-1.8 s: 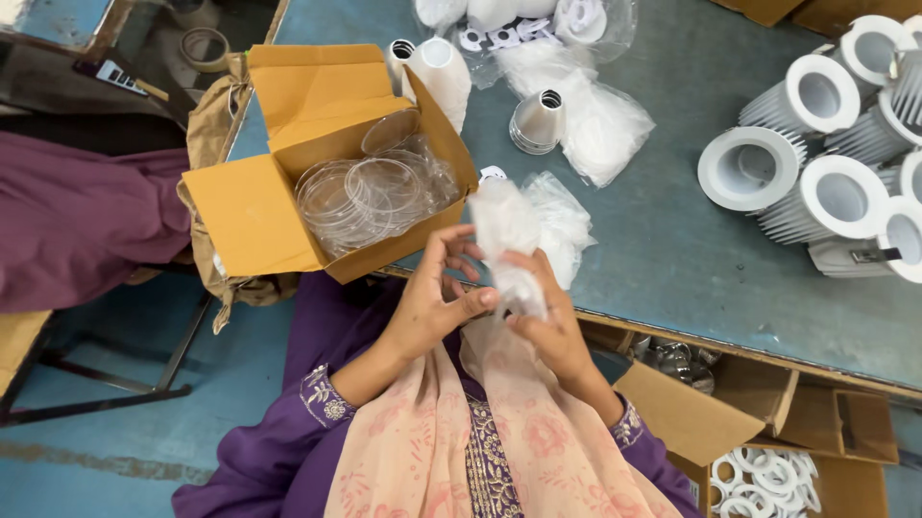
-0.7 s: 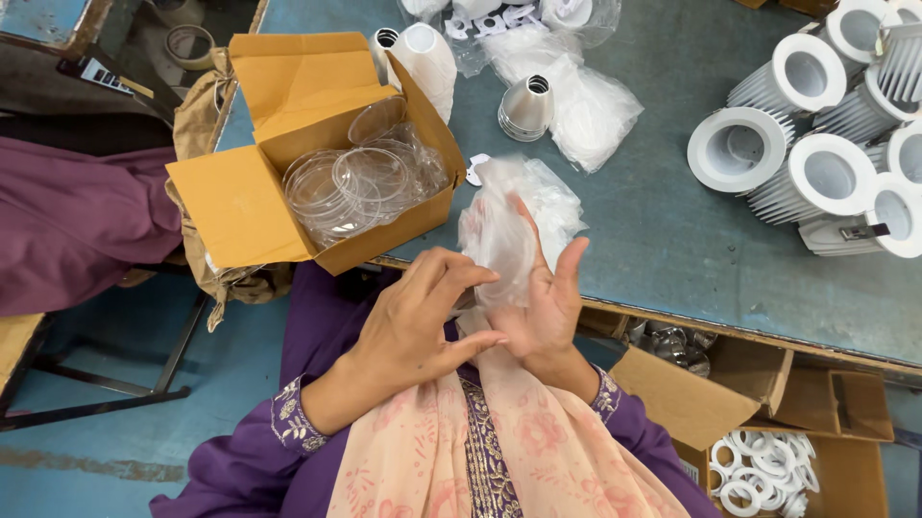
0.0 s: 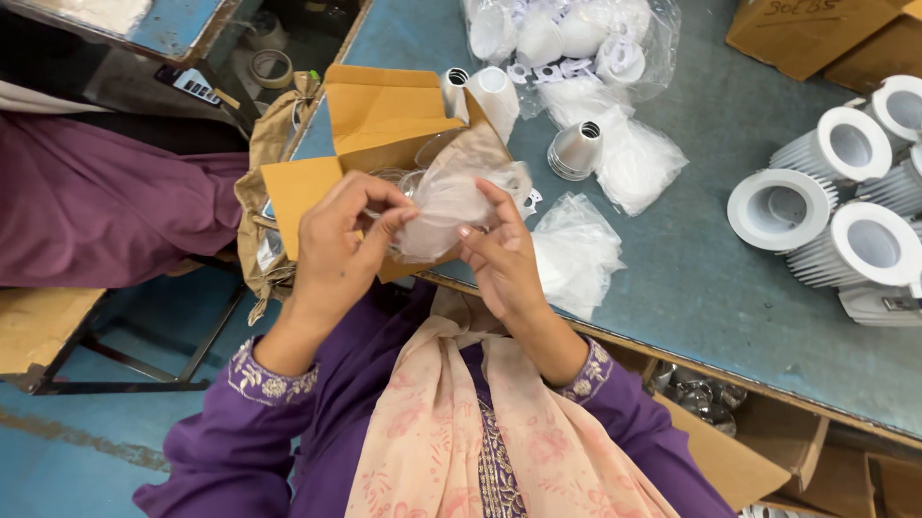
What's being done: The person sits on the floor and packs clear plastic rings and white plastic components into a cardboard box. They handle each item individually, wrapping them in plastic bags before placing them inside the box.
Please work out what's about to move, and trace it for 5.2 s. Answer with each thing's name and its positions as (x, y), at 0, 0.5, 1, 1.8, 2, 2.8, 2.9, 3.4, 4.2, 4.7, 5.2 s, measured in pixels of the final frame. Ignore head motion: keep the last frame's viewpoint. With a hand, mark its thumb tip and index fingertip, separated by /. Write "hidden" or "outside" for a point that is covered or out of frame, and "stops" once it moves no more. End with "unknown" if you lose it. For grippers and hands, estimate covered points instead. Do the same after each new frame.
small plastic bag of clear discs: (455, 201) (409, 161) (410, 159) (402, 164) (398, 164) (417, 164) (416, 165) (433, 156) (440, 165) (429, 169) (423, 158)
left hand: (409, 210)/(400, 204) (368, 151)/(375, 135) (374, 181)/(370, 158) (363, 166)/(356, 156) (357, 166)/(350, 157) (381, 197)/(390, 179) (382, 192)/(383, 181) (415, 131)/(404, 119) (410, 128)/(429, 120) (422, 130)/(418, 116) (419, 95)/(407, 80)
right hand: (462, 231)/(474, 179) (437, 173)/(441, 137) (448, 161)/(442, 138) (419, 173)/(415, 149) (437, 156)/(414, 145) (451, 161)/(437, 148) (449, 160)/(435, 147) (478, 213)/(496, 154) (471, 213)/(495, 160) (447, 199)/(455, 144) (465, 199)/(472, 147)

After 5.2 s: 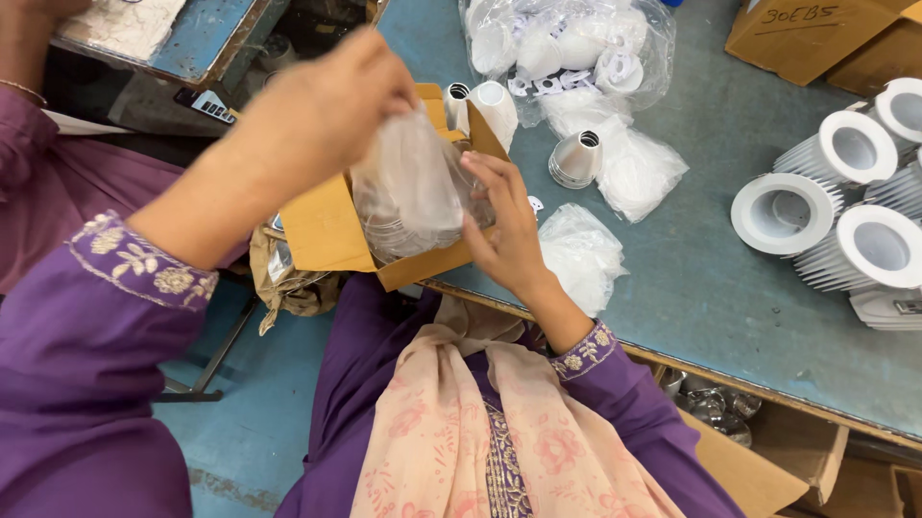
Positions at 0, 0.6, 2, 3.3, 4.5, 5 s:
small plastic bag of clear discs: (418, 173) (440, 166) (264, 156) (313, 240) hidden hidden
left hand: (413, 113)/(401, 100) (383, 107)/(379, 108) (226, 191)/(245, 153) (336, 269)/(334, 268) (329, 338)/(335, 321) (505, 323)/(519, 295)
right hand: (461, 211)/(466, 161) (484, 156)/(486, 135) (381, 233)/(374, 176) (502, 296)/(509, 288) (599, 259)/(623, 235) (615, 241)/(612, 245)

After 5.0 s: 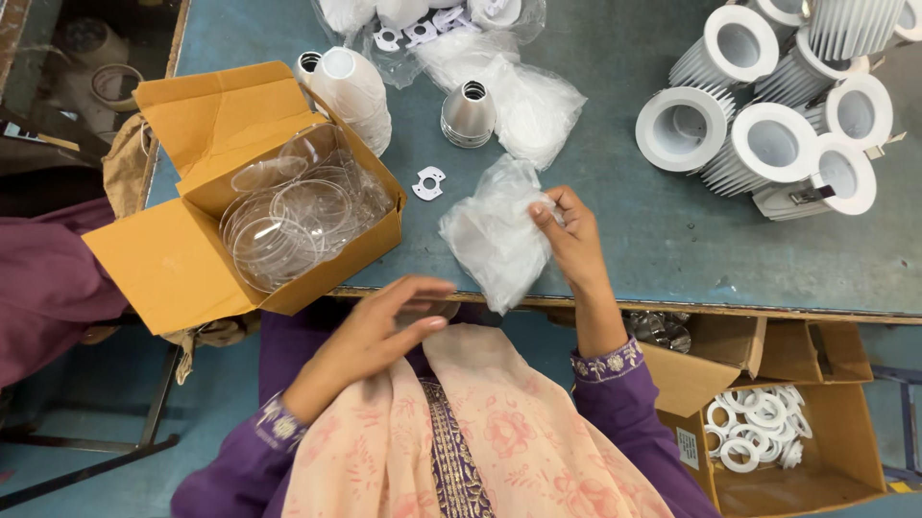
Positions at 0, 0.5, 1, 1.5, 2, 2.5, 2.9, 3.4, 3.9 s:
crumpled plastic bag of clear discs: (498, 233) (524, 256) (515, 318) (505, 295) (488, 294) (473, 328) (475, 333) (464, 323) (465, 335)
left hand: (437, 324)/(447, 291) (509, 256)/(517, 214) (503, 297)/(501, 275) (470, 275)/(473, 281) (476, 317)/(465, 278) (445, 313)/(454, 310) (445, 327)/(448, 319) (446, 332)/(450, 320) (448, 344)/(451, 329)
right hand: (536, 207)/(535, 211) (534, 251)/(537, 214) (522, 284)/(516, 240) (533, 283)/(526, 240) (498, 295)/(514, 281) (487, 321)/(492, 314) (487, 334)/(479, 306) (471, 314)/(474, 306) (478, 315)/(480, 312)

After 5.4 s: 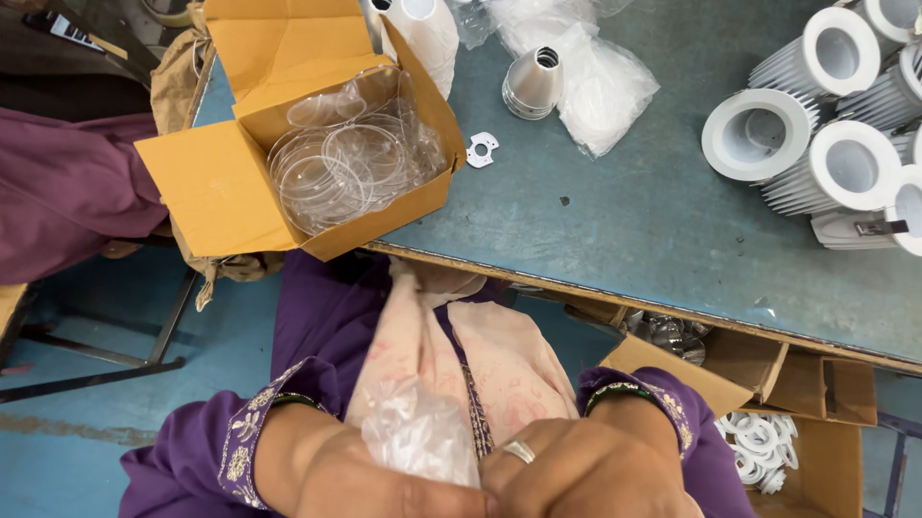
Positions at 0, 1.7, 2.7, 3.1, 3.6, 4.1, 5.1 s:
crumpled plastic bag of clear discs: (421, 435) (421, 423) (448, 334) (391, 340) (316, 330) (303, 319) (524, 193)
left hand: outside outside (386, 337)/(401, 330) (340, 343)/(345, 337) (278, 350)/(278, 339) (266, 341)/(259, 334) (441, 211)/(432, 167)
right hand: outside (645, 486)/(630, 497) (549, 516)/(533, 513) (198, 171)/(192, 171) (196, 56)/(199, 46) (141, 88)/(76, 40) (529, 253)/(531, 223)

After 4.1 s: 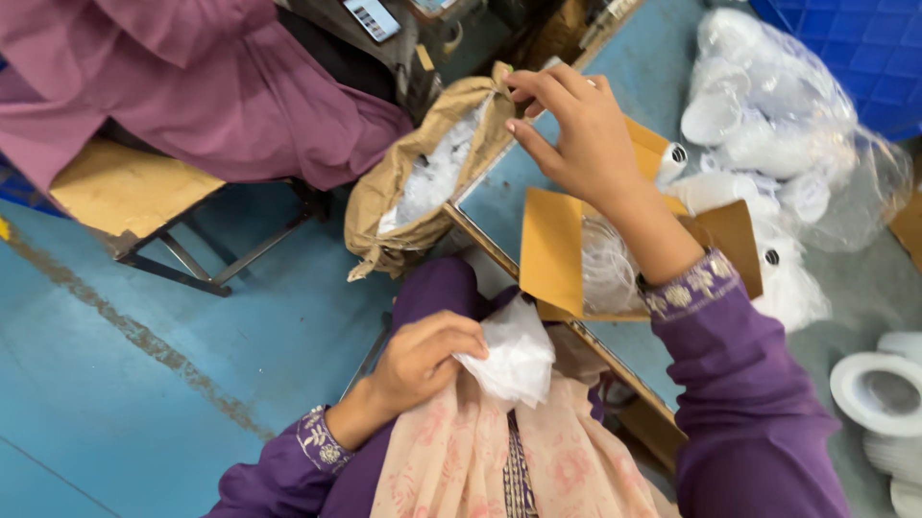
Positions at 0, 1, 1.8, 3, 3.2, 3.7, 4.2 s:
crumpled plastic bag of clear discs: (510, 354) (661, 327) (733, 367) (669, 289) (683, 272) (671, 254) (682, 270)
left hand: (458, 351)/(475, 348) (676, 335)/(683, 297) (646, 212)/(654, 213) (705, 333)/(774, 235) (674, 245)/(673, 213) (669, 227)/(660, 215) (670, 236)/(665, 223)
right hand: (513, 128)/(509, 82) (645, 379)/(651, 352) (724, 401)/(719, 377) (681, 300)/(693, 254) (691, 260)/(719, 218) (708, 241)/(708, 219) (736, 245)/(733, 228)

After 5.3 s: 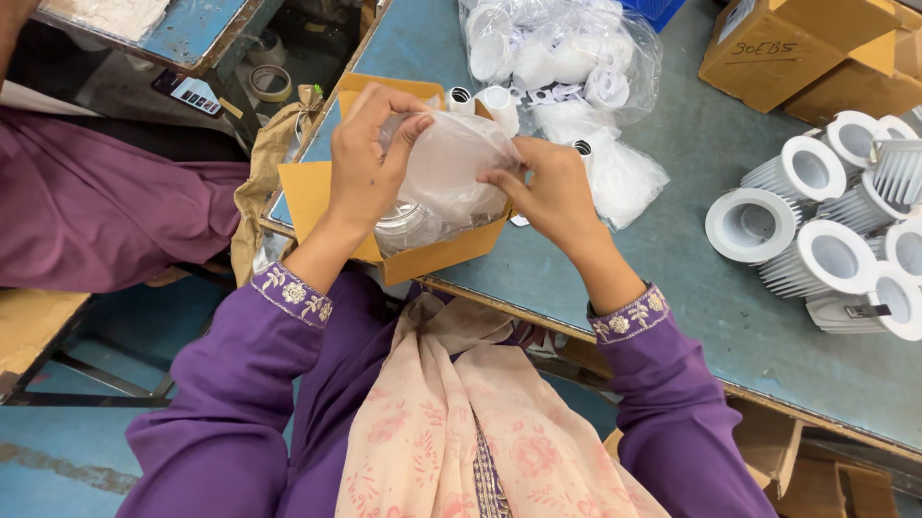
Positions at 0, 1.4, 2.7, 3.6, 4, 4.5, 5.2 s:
crumpled plastic bag of clear discs: (452, 170) (449, 162) (445, 154) (459, 118) (479, 115) (427, 179) (419, 151)
left hand: (428, 118)/(415, 113) (422, 143)/(417, 133) (404, 130)/(395, 123) (425, 141)/(415, 113) (449, 174)/(445, 127) (407, 146)/(409, 134) (390, 107)/(398, 92)
right hand: (480, 179)/(497, 160) (479, 118)/(478, 110) (466, 98)/(484, 90) (505, 85)/(504, 97) (555, 58)/(538, 81) (466, 187)/(475, 139) (487, 172)/(488, 166)

